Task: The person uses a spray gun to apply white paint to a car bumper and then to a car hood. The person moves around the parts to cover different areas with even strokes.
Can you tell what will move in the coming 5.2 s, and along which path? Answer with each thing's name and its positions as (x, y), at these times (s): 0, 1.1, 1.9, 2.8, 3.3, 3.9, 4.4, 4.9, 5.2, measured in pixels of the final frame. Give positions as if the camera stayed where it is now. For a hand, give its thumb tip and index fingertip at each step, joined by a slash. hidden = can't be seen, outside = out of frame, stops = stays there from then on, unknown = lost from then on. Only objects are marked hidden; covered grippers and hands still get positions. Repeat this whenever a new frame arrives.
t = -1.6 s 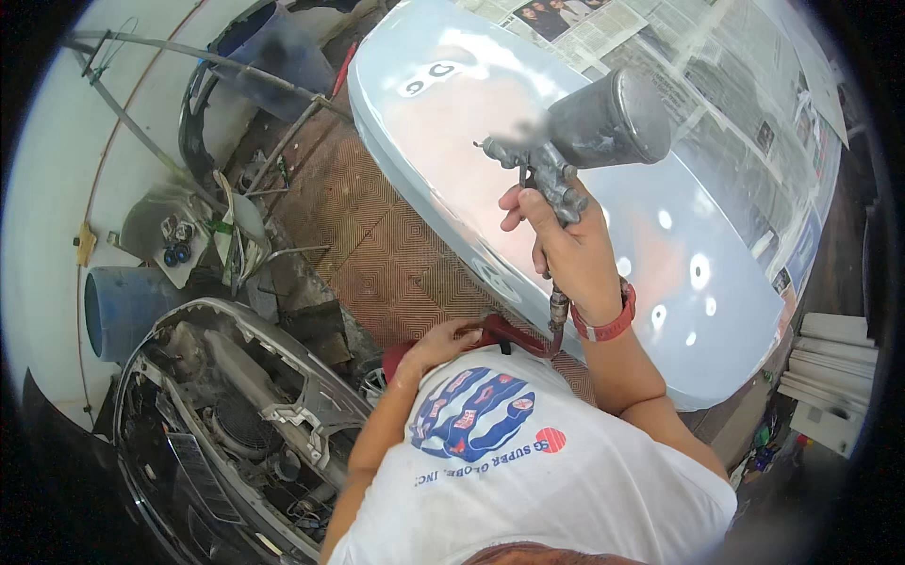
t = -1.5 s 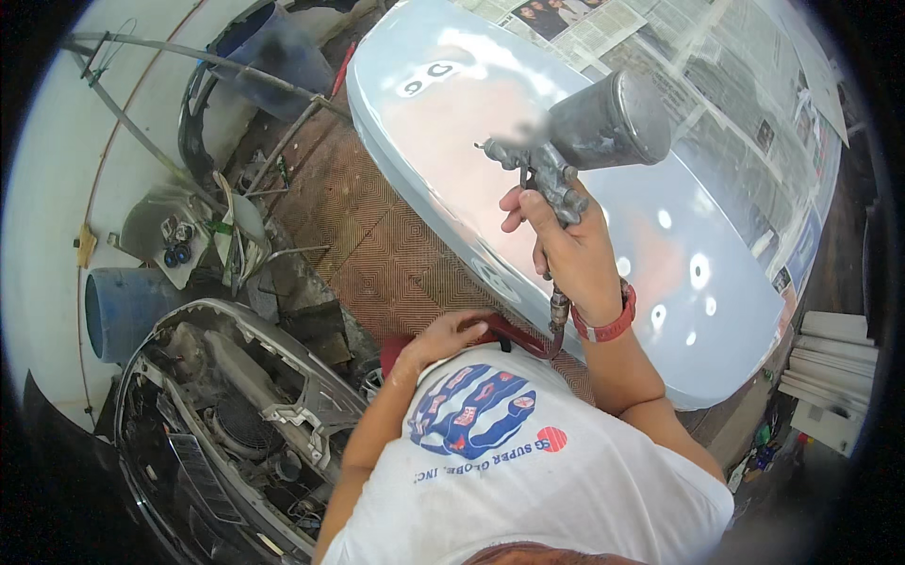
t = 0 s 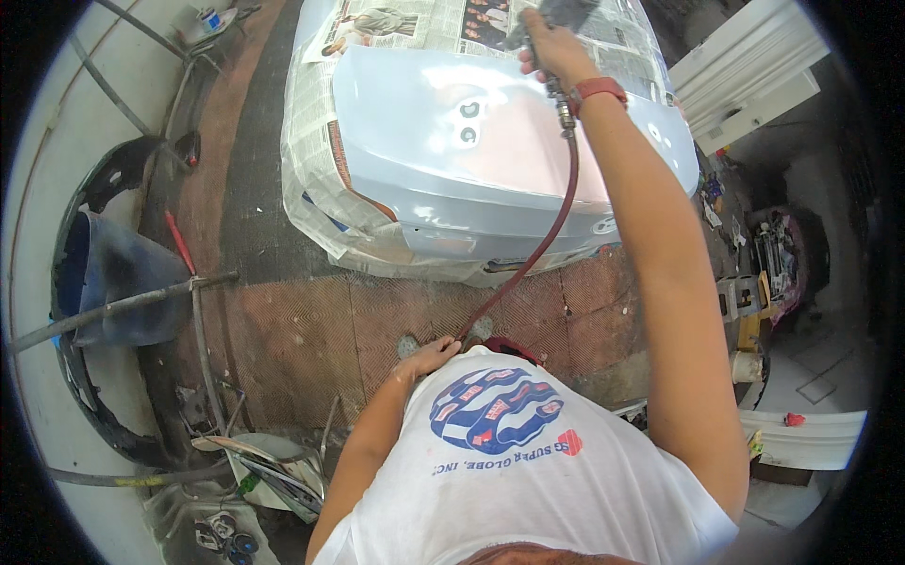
metal spray gun with paint cup: (549, 17) (692, 101) (609, 63) (633, 86) (714, 136) (711, 142) (595, 84) (506, 66) (619, 101)
red air hose: (546, 244) (655, 250) (629, 249) (638, 268) (668, 272) (668, 291) (606, 298) (572, 298) (624, 307)
left hand: (461, 345)/(456, 348) (543, 310)/(529, 312) (612, 133)/(617, 140) (622, 186)/(622, 189) (435, 357)/(421, 356) (424, 354)/(410, 355) (356, 387)/(355, 392) (373, 393)/(376, 397) (373, 375)/(374, 380)
right hand: (521, 10)/(522, 42) (686, 90)/(678, 112) (598, 56)/(588, 81) (628, 78)/(615, 104) (712, 129)/(699, 142) (705, 137)/(695, 158) (584, 81)/(580, 115) (510, 56)/(500, 95) (617, 97)/(605, 123)

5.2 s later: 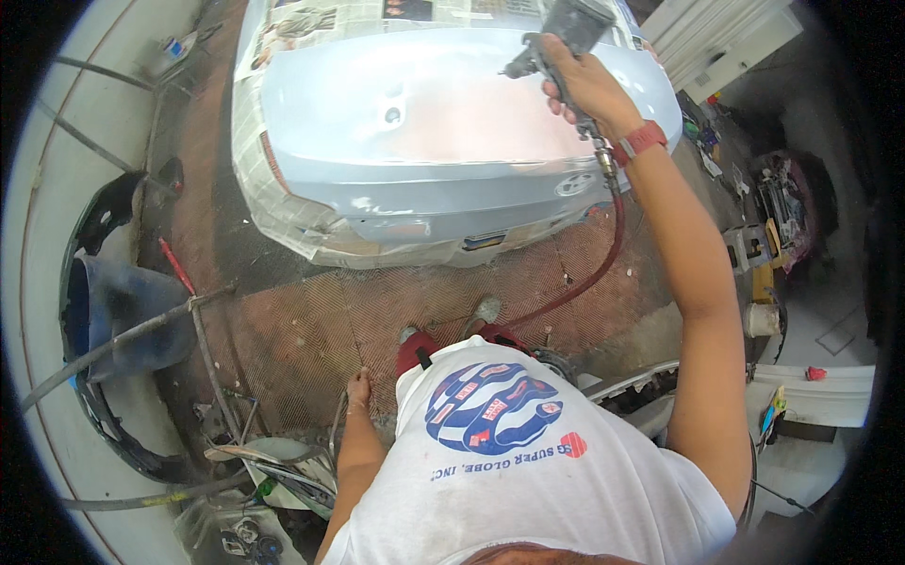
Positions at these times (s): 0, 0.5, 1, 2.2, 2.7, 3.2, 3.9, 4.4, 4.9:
metal spray gun with paint cup: (549, 42) (684, 87) (721, 109) (398, 74) (601, 81) (692, 116) (708, 133) (571, 110) (388, 95)
red air hose: (591, 280) (662, 262) (663, 259) (493, 319) (587, 327) (639, 292) (650, 292) (580, 342) (514, 329)
left hand: (365, 368)/(367, 373) (390, 343)/(388, 346) (403, 335)/(396, 340) (414, 325)/(411, 320) (470, 346)/(467, 348) (503, 319)/(487, 326) (513, 324)/(497, 322) (438, 349)/(433, 347) (405, 345)/(404, 347)
right hand: (542, 38)/(541, 72) (687, 81)/(676, 106) (711, 100)/(705, 119) (380, 77)/(396, 118) (595, 76)/(588, 109) (695, 110)/(680, 130) (699, 129)/(691, 150) (574, 107)/(565, 140) (379, 93)/(392, 124)

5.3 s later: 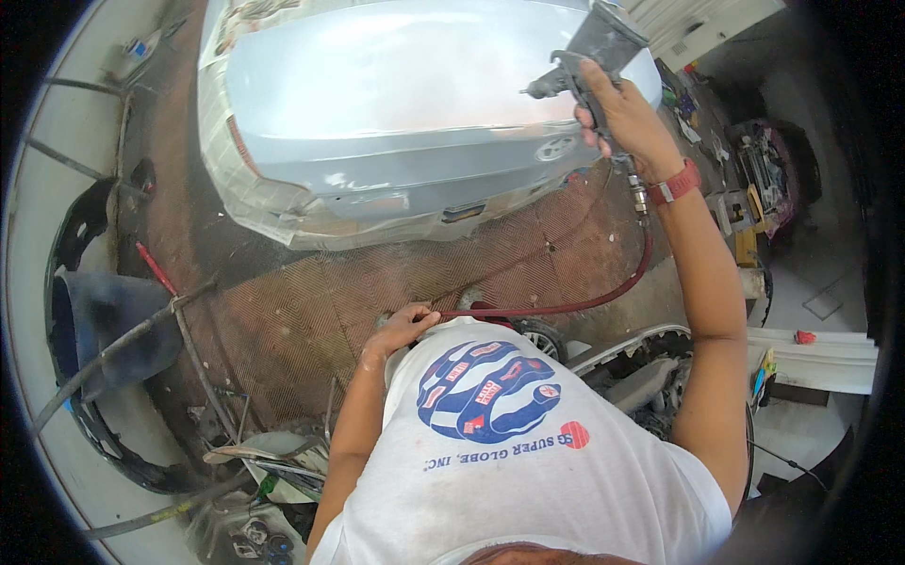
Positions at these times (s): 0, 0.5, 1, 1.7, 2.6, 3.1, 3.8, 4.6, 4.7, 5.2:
metal spray gun with paint cup: (577, 65) (687, 88) (711, 102) (585, 97) (504, 111) (674, 128) (710, 126) (603, 174) (571, 179) (411, 203)
red air hose: (588, 304) (652, 264) (658, 245) (585, 326) (542, 341) (626, 314) (649, 255) (519, 328) (491, 335) (377, 358)
left hand: (437, 316)/(432, 320) (505, 298)/(492, 299) (528, 298)/(515, 294) (434, 329)/(428, 334) (410, 342)/(405, 347) (467, 313)/(454, 314) (520, 295)/(505, 291) (410, 339)/(398, 341) (394, 348)/(383, 354) (344, 367)/(342, 375)
right hand: (582, 62)/(572, 96) (689, 84)/(680, 108) (702, 92)/(696, 109) (587, 99)/(577, 131) (498, 123)/(497, 149) (677, 130)/(663, 151) (710, 123)/(698, 137) (593, 201)/(579, 185) (559, 210)/(550, 186) (381, 251)/(387, 209)

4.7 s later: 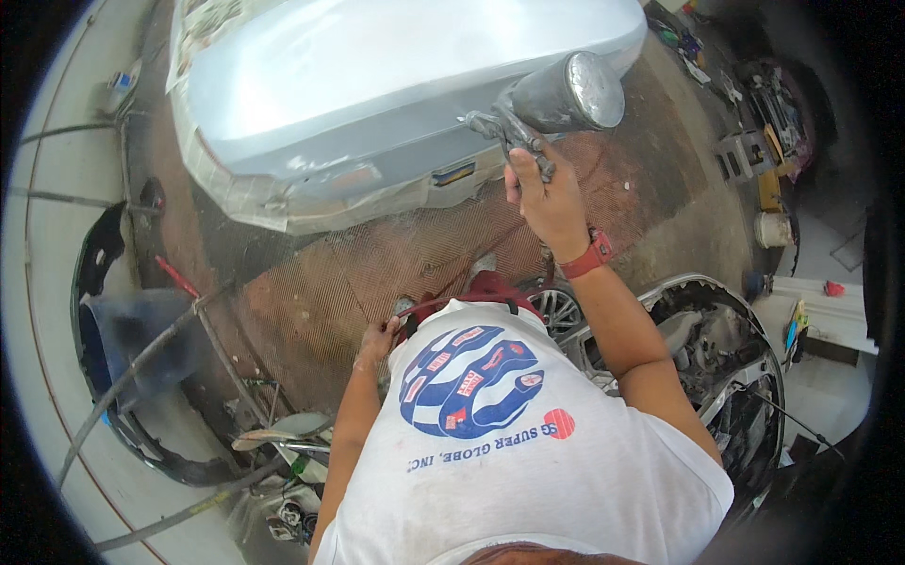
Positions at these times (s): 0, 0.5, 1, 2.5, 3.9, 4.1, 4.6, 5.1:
metal spray gun with paint cup: (523, 116) (348, 171) (513, 156) (339, 214) (403, 258) (387, 256) (414, 239) (607, 168)
red air hose: (481, 297) (370, 329) (417, 307) (366, 335) (351, 339) (357, 332) (371, 334) (447, 279)
left hand: (397, 318)/(389, 325) (352, 342)/(353, 350) (386, 322)/(376, 327) (345, 353)/(342, 361) (317, 349)/(312, 357) (316, 353)/(308, 359) (322, 355)/(314, 365) (356, 295)/(341, 300)
right hand: (508, 151)/(506, 128) (323, 223)/(333, 181) (493, 193)/(496, 160) (332, 259)/(334, 218) (386, 289)/(395, 252) (370, 293)/(377, 255) (397, 276)/(403, 239) (601, 181)/(570, 176)

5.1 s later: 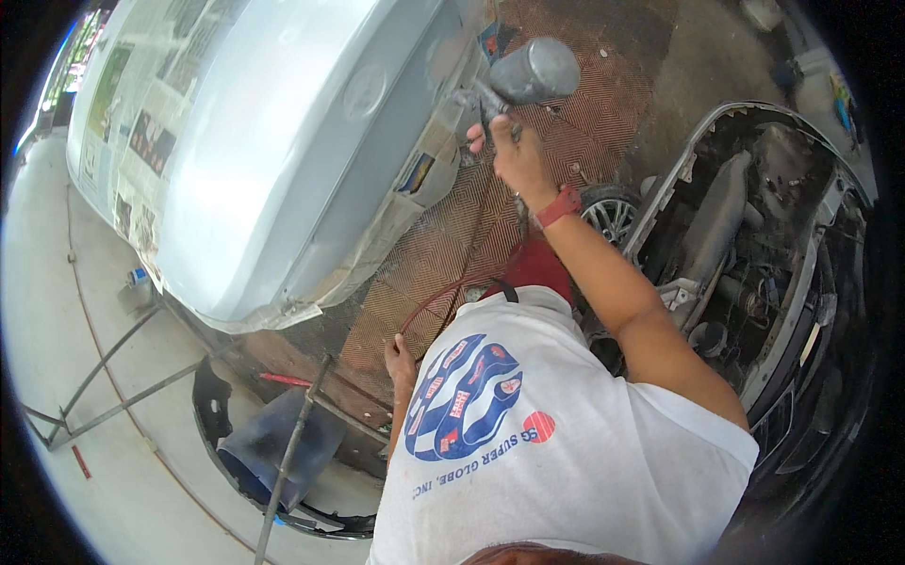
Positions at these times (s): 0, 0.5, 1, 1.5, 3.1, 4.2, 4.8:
metal spray gun with paint cup: (498, 90) outside outside outside outside (532, 13) (529, 30)
red air hose: (444, 291) (538, 132) (536, 101) (496, 151) (603, 65) (510, 151) (498, 157)
left hand: (398, 334)/(394, 341) (450, 218)/(430, 225) (463, 192)/(434, 195) (467, 199)/(446, 205) (478, 178)/(452, 176) (474, 200)/(451, 204) (482, 196)/(460, 205)
right hand: (493, 115)/(474, 127) outside outside outside/(514, 1) outside (537, 28)/(523, 24) (530, 53)/(525, 40)

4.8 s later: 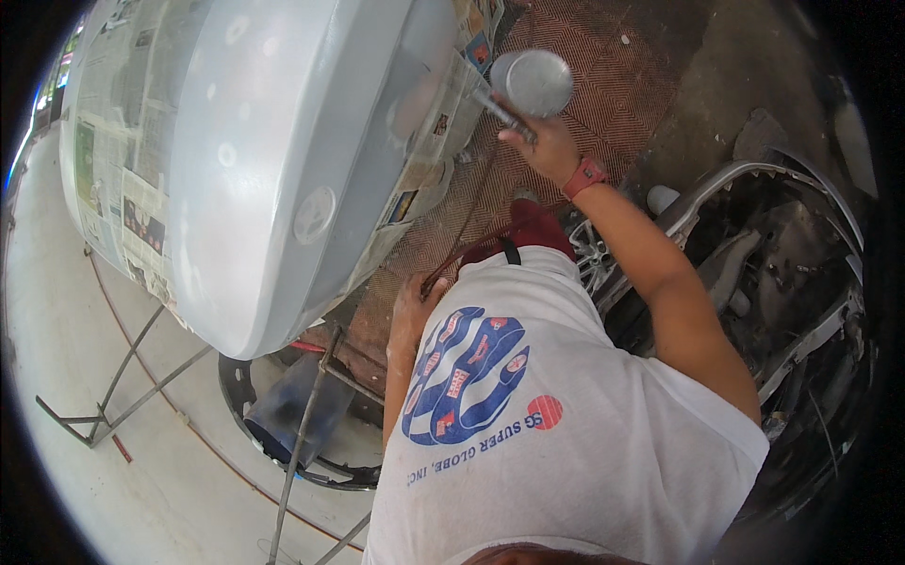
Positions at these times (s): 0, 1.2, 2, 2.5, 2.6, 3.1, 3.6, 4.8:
metal spray gun with paint cup: (503, 96) (475, 166) (498, 148) (459, 197) (461, 187) (481, 131) (507, 73) (479, 120)
red air hose: (455, 257) (451, 274) (458, 270) (446, 294) (448, 291) (469, 253) (484, 212) (476, 246)
left hand: (444, 282)/(427, 277) (446, 292)/(429, 290) (440, 309)/(423, 302) (441, 317)/(421, 311) (442, 316)/(424, 311) (444, 305)/(428, 302) (440, 292)/(419, 281) (444, 293)/(425, 284)
right hand: (499, 137)/(500, 105) (472, 205)/(475, 176) (487, 178)/(492, 153) (458, 226)/(459, 209) (459, 217)/(460, 200) (470, 154)/(470, 140) (496, 87)/(499, 67) (479, 149)/(472, 131)

